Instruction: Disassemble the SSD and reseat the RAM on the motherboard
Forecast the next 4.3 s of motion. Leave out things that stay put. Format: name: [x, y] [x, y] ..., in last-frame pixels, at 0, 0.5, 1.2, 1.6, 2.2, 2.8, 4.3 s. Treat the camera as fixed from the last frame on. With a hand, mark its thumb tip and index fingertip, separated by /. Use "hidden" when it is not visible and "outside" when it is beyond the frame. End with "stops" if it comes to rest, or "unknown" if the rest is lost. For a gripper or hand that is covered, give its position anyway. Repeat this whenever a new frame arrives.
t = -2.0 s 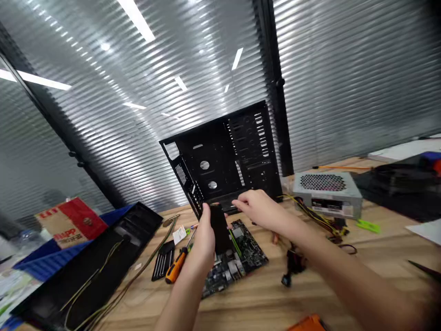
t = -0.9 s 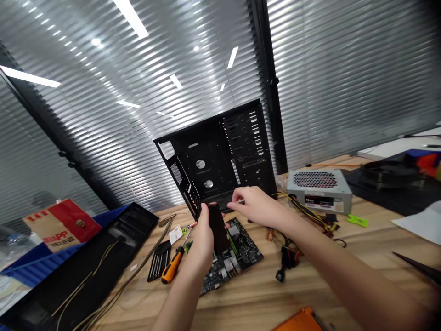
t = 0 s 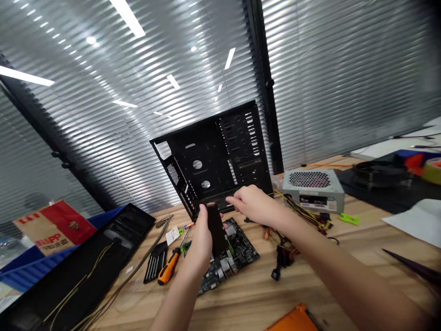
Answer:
right hand: [227, 198]/[239, 213] [224, 201]/[228, 200] [223, 203]/[226, 206] [224, 203]/[228, 209] [225, 201]/[233, 213] [225, 201]/[237, 215] [229, 204]/[233, 205]

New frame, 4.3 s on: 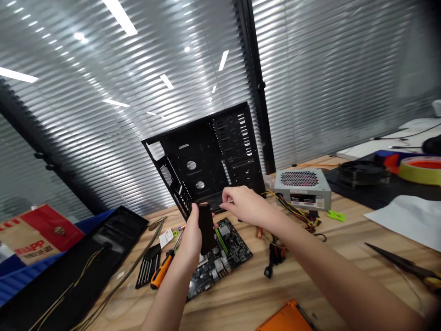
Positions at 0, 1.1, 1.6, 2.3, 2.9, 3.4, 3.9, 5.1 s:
black SSD: [206, 228] [210, 229] [181, 229] [218, 242] [270, 302] [267, 298] [264, 293] [262, 290]
left hand: [196, 198]/[208, 205] [202, 201]/[214, 209] [185, 198]/[187, 201] [233, 238]/[225, 239] [286, 309]/[270, 292] [281, 302]/[265, 287] [276, 296]/[261, 287] [277, 294]/[261, 282]
right hand: [222, 205]/[226, 206] [226, 199]/[231, 206] [231, 195]/[237, 202] [247, 206]/[243, 206] [253, 216]/[249, 218] [253, 218]/[250, 219] [252, 215]/[250, 215] [249, 219]/[247, 218]

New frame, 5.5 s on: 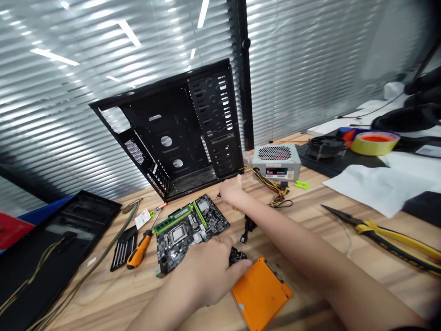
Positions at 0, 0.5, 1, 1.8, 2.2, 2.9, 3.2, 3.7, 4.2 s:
black SSD: [236, 257] [244, 275] [218, 268] [224, 248] [224, 252] [224, 255] [222, 254] [226, 265] [228, 269]
small silver precision screwdriver: hidden [227, 194] [275, 251] [246, 239] [248, 251] [263, 292] [256, 295] [234, 265] [233, 268]
left hand: [249, 258]/[235, 250] [263, 283]/[247, 265] [235, 236]/[244, 254] [205, 224]/[231, 222] [203, 230]/[229, 229] [200, 234]/[231, 230] [198, 233]/[233, 229] [206, 242]/[241, 239] [209, 247]/[242, 239]
right hand: [226, 194]/[223, 195] [230, 200]/[232, 205] [281, 254]/[284, 261] [246, 288]/[229, 220] [242, 280]/[230, 233] [242, 277]/[237, 264] [242, 287]/[235, 266] [245, 269]/[239, 268] [246, 270]/[237, 267]

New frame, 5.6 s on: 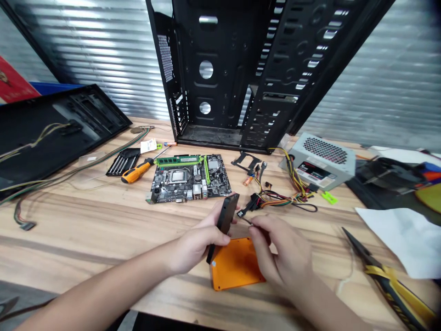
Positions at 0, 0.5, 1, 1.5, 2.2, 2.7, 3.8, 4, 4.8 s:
black SSD: [223, 226] [226, 234] [231, 225] [232, 226] [213, 210] [259, 174] [247, 165] [246, 163] [252, 159]
small silver precision screwdriver: [247, 222] [239, 226] [251, 219] [252, 229] [248, 220] [298, 138] [255, 142] [253, 141] [251, 133]
motherboard with green RAM slots: [189, 177] [189, 177] [189, 177] [189, 177] [189, 177] [189, 177] [187, 180] [188, 184] [187, 186]
left hand: [227, 242]/[241, 207] [227, 250]/[248, 223] [225, 253]/[250, 206] [241, 260]/[251, 203] [180, 189]/[194, 168] [239, 230]/[243, 215] [198, 203]/[211, 196] [205, 206]/[214, 199] [209, 204]/[212, 203]
right hand: [254, 231]/[248, 225] [248, 235]/[240, 231] [258, 230]/[252, 223] [260, 237]/[253, 234] [229, 232]/[238, 234] [270, 152]/[282, 157] [249, 151]/[256, 152] [246, 149]/[255, 150] [247, 141]/[265, 144]

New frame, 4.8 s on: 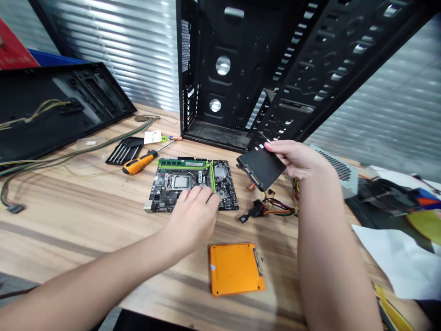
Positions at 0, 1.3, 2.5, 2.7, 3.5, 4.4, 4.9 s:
black SSD: [262, 165] [230, 156] [186, 146] [187, 147] [245, 201] [239, 208] [246, 180]
small silver precision screwdriver: [265, 139] [242, 133] [176, 131] [177, 131] [284, 191] [274, 197] [271, 160]
left hand: [214, 206]/[216, 204] [214, 208]/[214, 209] [214, 212]/[215, 207] [213, 212]/[214, 206] [195, 219]/[207, 201] [219, 212]/[215, 202] [200, 174]/[198, 175]
right hand: [260, 146]/[277, 151] [235, 141]/[240, 150] [180, 137]/[187, 140] [181, 137]/[185, 141] [264, 195]/[270, 202] [263, 202]/[260, 199] [257, 166]/[260, 175]

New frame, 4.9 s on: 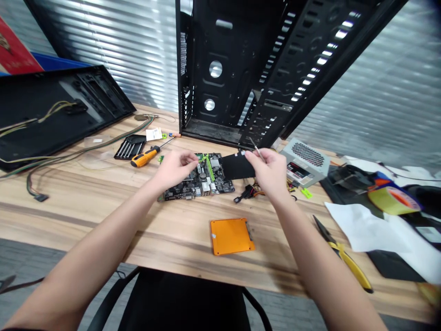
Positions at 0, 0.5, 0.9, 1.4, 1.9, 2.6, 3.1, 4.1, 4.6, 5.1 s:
black SSD: [238, 166] [219, 157] [217, 158] [217, 158] [197, 161] [207, 142] [228, 146] [222, 144] [231, 148] [233, 146]
small silver precision screwdriver: [256, 149] [226, 135] [221, 136] [220, 134] [199, 142] [215, 122] [240, 128] [226, 125] [237, 129] [239, 131]
left hand: [200, 163]/[198, 165] [185, 161]/[186, 162] [179, 163]/[182, 164] [174, 166]/[177, 167] [188, 171]/[192, 163] [186, 149]/[184, 143] [176, 159]/[176, 156] [168, 160]/[169, 157] stops
right hand: [246, 154]/[249, 162] [220, 143]/[224, 146] [218, 144]/[222, 146] [216, 143]/[223, 145] [192, 150]/[201, 155] [208, 132]/[222, 139] [233, 134]/[249, 136] [223, 132]/[241, 136] [233, 136]/[243, 140] [235, 136]/[240, 140]

